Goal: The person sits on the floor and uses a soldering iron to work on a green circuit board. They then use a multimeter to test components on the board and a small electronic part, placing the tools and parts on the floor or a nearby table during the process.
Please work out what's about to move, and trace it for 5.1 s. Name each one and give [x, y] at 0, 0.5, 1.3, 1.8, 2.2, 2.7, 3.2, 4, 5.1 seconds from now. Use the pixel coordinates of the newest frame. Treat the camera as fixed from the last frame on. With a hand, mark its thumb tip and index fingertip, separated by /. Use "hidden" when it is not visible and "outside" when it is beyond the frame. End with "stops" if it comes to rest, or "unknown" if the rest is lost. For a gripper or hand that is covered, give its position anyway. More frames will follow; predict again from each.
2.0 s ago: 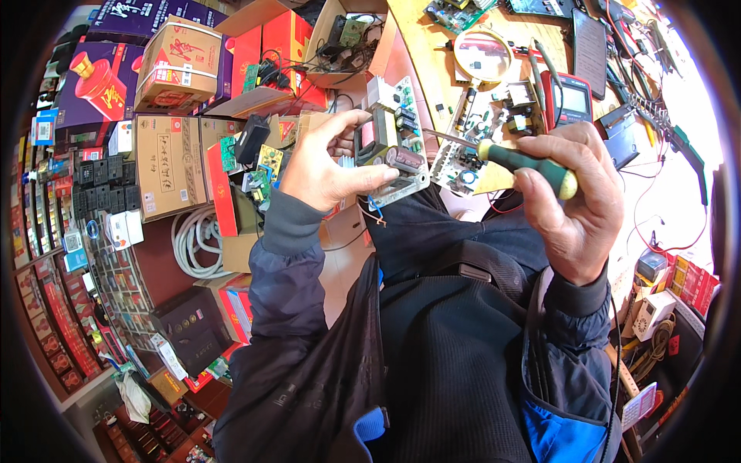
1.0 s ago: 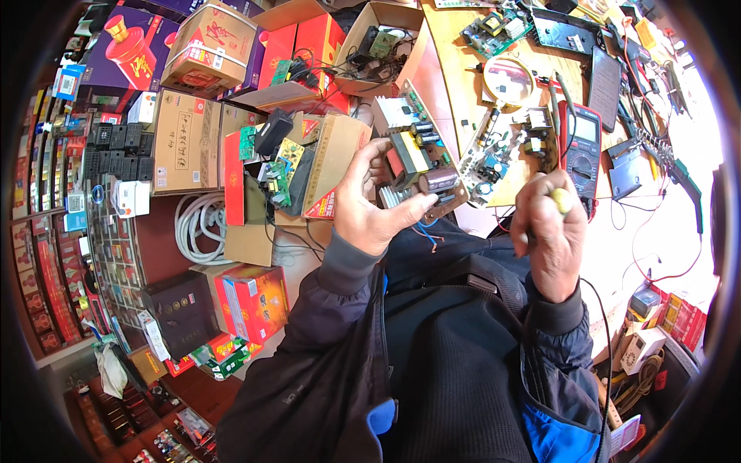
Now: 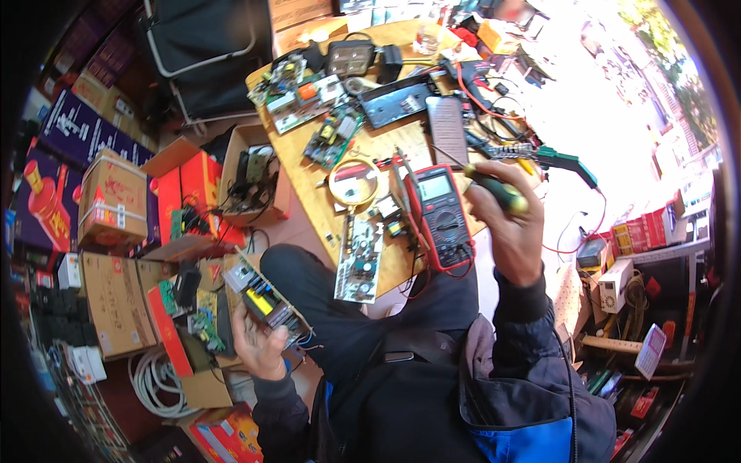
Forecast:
green circuit board with yellow transformer: [266, 301] [267, 294] [275, 283] [284, 270] [289, 276] [304, 283] [309, 288] [314, 293] [297, 289]
green and yellow screwdriver: [482, 178] [419, 126] [398, 132] stops
grey multimeter probe: [409, 169] [409, 169] [409, 169] [417, 153] [442, 211] [366, 305] [362, 299] [343, 293] [341, 332]
left hand: [278, 330]/[246, 295] [279, 321]/[250, 287] [286, 316]/[255, 280] [301, 296]/[268, 271] [306, 302]/[273, 275] [321, 308]/[281, 285] [333, 317]/[293, 288] [334, 319]/[296, 291] [327, 329]/[287, 285]
right hand: [474, 193]/[477, 173] [420, 134]/[419, 126] [426, 141]/[424, 141] [415, 158]/[416, 141] [443, 239]/[446, 204] [376, 318]/[360, 301] [374, 309]/[360, 297] [364, 308]/[357, 300] [350, 345]/[330, 336]

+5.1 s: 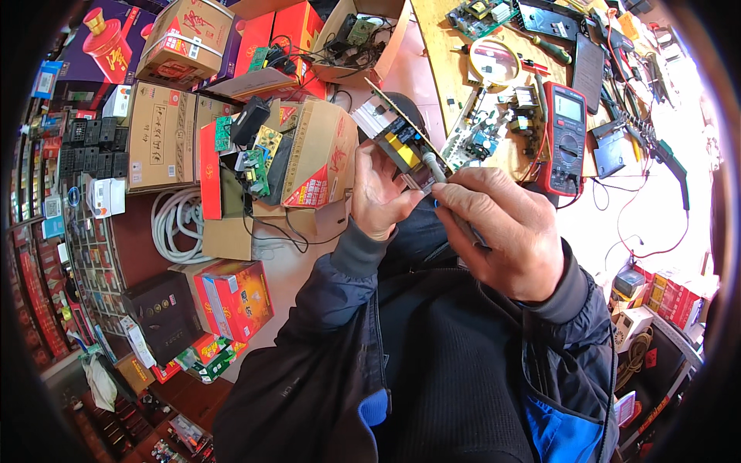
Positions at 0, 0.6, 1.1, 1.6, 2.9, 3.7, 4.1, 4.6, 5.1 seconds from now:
green circuit board with yellow transformer: [402, 137] [389, 139] [388, 139] [383, 139] [402, 136] [383, 124] [374, 115] [376, 115] [381, 118]
grey multimeter probe: [449, 197] [429, 207] [443, 205] [434, 219] [485, 201] [504, 143] [462, 146] [452, 150] [440, 147]
left hand: [419, 194]/[388, 131] [392, 172]/[376, 131] [390, 174]/[370, 133] [389, 180]/[369, 131] [440, 170]/[397, 135] [415, 146]/[385, 120] [421, 138]/[381, 118] [427, 139]/[377, 118] [430, 138]/[377, 116]
right hand: [456, 215]/[448, 190] [435, 228]/[424, 204] [435, 223]/[440, 182] [430, 230]/[427, 195] [475, 207]/[473, 181] [544, 198]/[540, 165] [500, 183]/[487, 158] [473, 165]/[463, 152] [453, 158]/[451, 147]

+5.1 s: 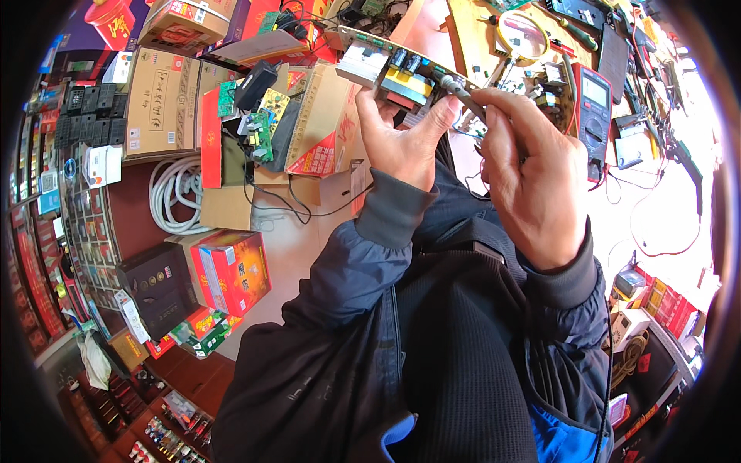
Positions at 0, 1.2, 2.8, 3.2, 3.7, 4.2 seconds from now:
green circuit board with yellow transformer: [405, 74] [401, 76] [416, 79] [422, 87] [407, 89] [394, 86]
grey multimeter probe: [475, 106] [466, 125] [411, 158] [368, 174] [324, 162] [311, 150]
left hand: [459, 100]/[400, 74] [443, 104]/[393, 76] [400, 142]/[398, 78] [358, 157]/[402, 87] [321, 147]/[383, 75] [311, 142]/[368, 74]
right hand: [489, 120]/[486, 108] [484, 169]/[490, 98] [429, 237]/[481, 105] [427, 267]/[468, 125] [616, 200]/[621, 167] [686, 184]/[683, 180]

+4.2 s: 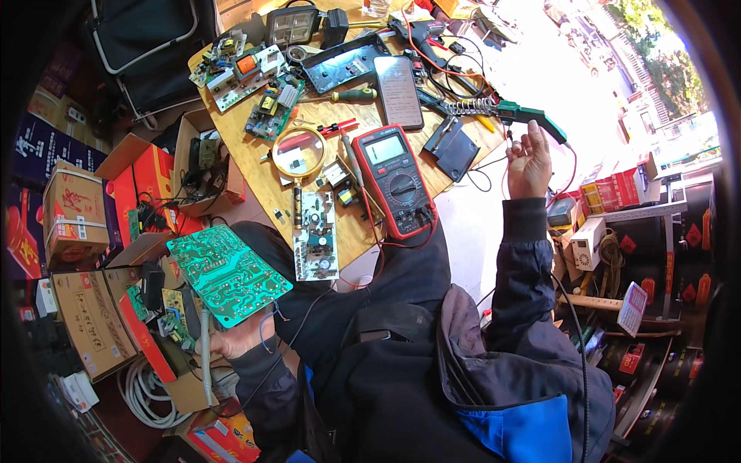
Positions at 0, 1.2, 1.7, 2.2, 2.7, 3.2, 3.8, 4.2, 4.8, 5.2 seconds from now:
green circuit board with yellow transformer: [228, 274] [238, 272] [245, 273] [248, 272] [248, 270] [245, 272] [259, 270] stops
grey multimeter probe: [206, 354] [222, 354] [231, 360] [230, 356] [231, 354] [228, 355] stops
green soldering gun: [519, 112] [423, 225] [343, 247] [339, 246] stops
left hand: [201, 351]/[209, 272] [197, 355]/[226, 262] [209, 357]/[252, 260] [204, 354]/[253, 258] [209, 351]/[252, 255] [204, 352]/[247, 254] [205, 347]/[248, 265] [202, 354]/[245, 267] [205, 353]/[249, 264] [207, 349]/[254, 259]
right hand: [534, 126]/[531, 122] [479, 222]/[461, 184] [377, 232]/[363, 205] [374, 230]/[358, 207] [374, 231]/[359, 208] [374, 229]/[358, 206] [378, 222]/[358, 202] [380, 227]/[359, 203] stops

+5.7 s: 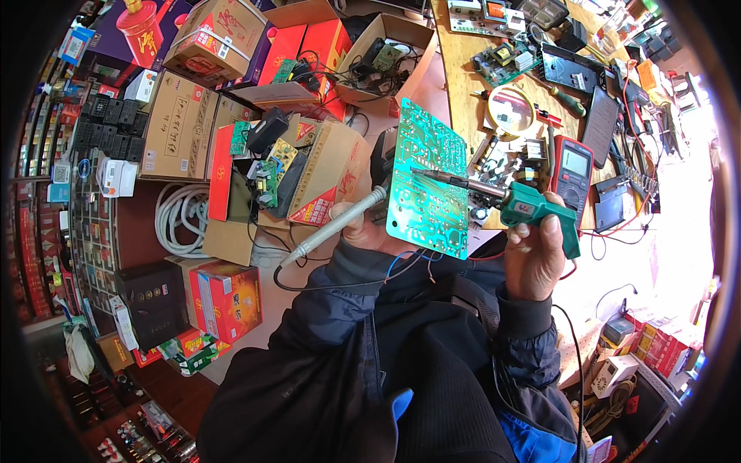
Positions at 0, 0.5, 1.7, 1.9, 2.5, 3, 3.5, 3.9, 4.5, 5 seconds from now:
green circuit board with yellow transformer: [428, 179] [426, 178] [429, 178] [422, 180] [431, 208] [445, 231] [440, 234] [408, 221] [357, 177] [366, 189]
grey multimeter probe: [333, 227] [349, 234] [485, 233] [485, 223] [489, 255] [495, 285] [489, 291] [406, 297] [314, 204] [324, 221]
green soldering gun: [526, 206] [523, 208] [579, 210] [579, 207] [646, 226] [672, 225] [674, 219] [671, 250] [679, 268] [672, 208]
left hand: [310, 211]/[417, 165] [324, 210]/[426, 173] [463, 215]/[433, 173] [457, 206]/[427, 168] [462, 239]/[436, 197] [475, 274]/[446, 208] [466, 282]/[445, 215] [394, 262]/[393, 201] [306, 186]/[335, 165] [313, 213]/[339, 184]
right hand: [554, 220]/[545, 190] [551, 222]/[542, 192] [604, 230]/[596, 199] [603, 227]/[593, 200] [660, 259]/[655, 225] [679, 258]/[675, 233] [681, 254]/[681, 234] [676, 280]/[675, 267] [681, 288]/[683, 273] [674, 207]/[671, 197]

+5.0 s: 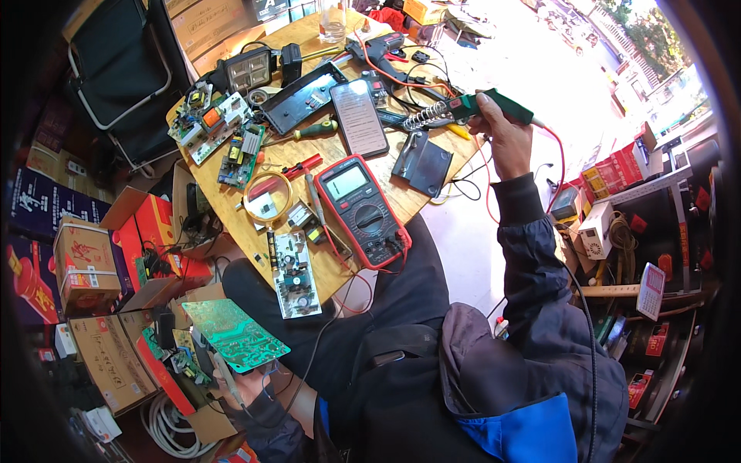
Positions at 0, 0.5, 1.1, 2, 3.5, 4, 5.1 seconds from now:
green circuit board with yellow transformer: [235, 336] [241, 341] [218, 385] [170, 377] [156, 337] [161, 330] [150, 335]
grey multimeter probe: [228, 379] [232, 384] [302, 365] [329, 350] [320, 360] [322, 360] [274, 358]
left hand: [215, 379]/[217, 346] [219, 382]/[218, 346] [281, 363]/[236, 334] [199, 359]/[168, 352] [161, 327]/[150, 330] [161, 327]/[151, 327] [281, 308]/[284, 309]
right hand: [482, 99]/[476, 94] [478, 111]/[474, 114] [351, 396]/[316, 343] [367, 354]/[355, 344] [339, 357]/[330, 354] [342, 357]/[333, 354] [293, 363]/[278, 343]

